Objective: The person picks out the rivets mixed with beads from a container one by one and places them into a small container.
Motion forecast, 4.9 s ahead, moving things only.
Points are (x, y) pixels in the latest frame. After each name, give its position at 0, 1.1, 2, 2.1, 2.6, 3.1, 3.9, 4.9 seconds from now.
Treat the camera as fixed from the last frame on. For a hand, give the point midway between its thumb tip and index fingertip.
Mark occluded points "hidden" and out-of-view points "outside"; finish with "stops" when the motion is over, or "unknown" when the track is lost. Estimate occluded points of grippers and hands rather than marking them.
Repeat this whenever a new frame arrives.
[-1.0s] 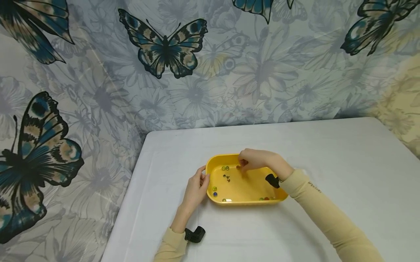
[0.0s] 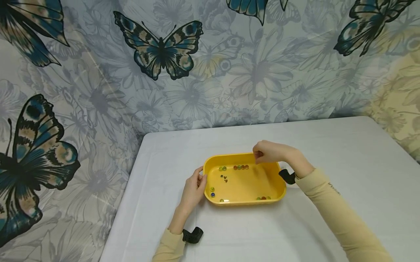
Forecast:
small dark metal rivet: (257, 163) (277, 162) (286, 163) (287, 163) (291, 164) hidden hidden hidden
right hand: (263, 163) (283, 162) (294, 163) (295, 163) (299, 165) (299, 163) (283, 157) (262, 158)

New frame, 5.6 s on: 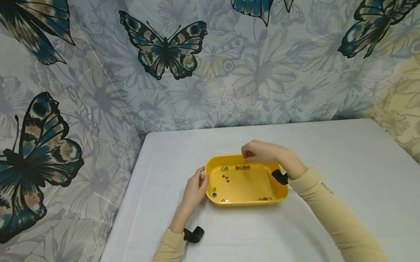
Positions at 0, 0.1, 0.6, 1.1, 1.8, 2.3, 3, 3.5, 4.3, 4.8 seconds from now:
right hand: (251, 162) (249, 163) (241, 169) (236, 174) (233, 178) (233, 181) stops

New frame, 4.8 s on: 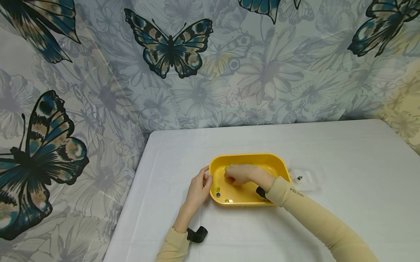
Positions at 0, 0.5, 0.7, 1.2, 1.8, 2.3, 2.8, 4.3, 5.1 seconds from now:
small dark metal rivet: hidden hidden (233, 181) (238, 178) (244, 174) (252, 171) (259, 168) (286, 166) (297, 167)
right hand: (239, 183) (241, 181) (243, 180) (247, 176) (251, 174) (259, 171) (266, 167) (292, 165) (304, 168)

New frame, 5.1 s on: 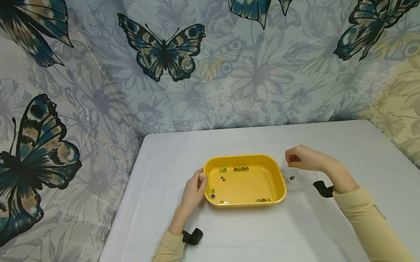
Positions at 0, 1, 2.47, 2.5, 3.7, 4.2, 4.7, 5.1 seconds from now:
right hand: (295, 167) (301, 166) (272, 160) (271, 160) (244, 167) (237, 171) (233, 173) (230, 177)

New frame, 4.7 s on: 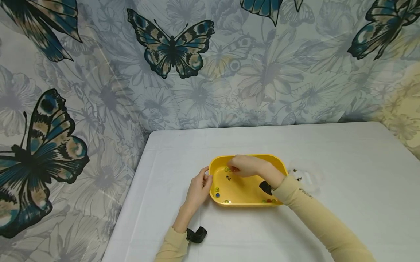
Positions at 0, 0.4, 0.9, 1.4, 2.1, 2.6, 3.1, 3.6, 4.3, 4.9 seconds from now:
small dark metal rivet: (229, 179) (229, 179) hidden hidden hidden hidden hidden hidden (235, 177) (242, 174)
right hand: (239, 173) (236, 176) (235, 179) (234, 179) (233, 179) (235, 180) (235, 181) (236, 180) (241, 176) (248, 174)

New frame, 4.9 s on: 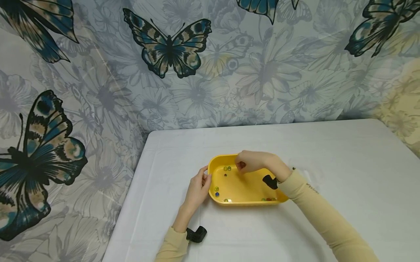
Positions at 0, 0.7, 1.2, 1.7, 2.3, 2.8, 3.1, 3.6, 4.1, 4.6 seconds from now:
small dark metal rivet: (241, 173) (251, 169) (265, 165) (277, 164) (287, 167) (295, 169) (296, 170) (300, 171) (301, 180) (301, 180)
right hand: (247, 173) (259, 168) (272, 165) (284, 164) (294, 167) (301, 169) (304, 170) (307, 170) (303, 165) (292, 162)

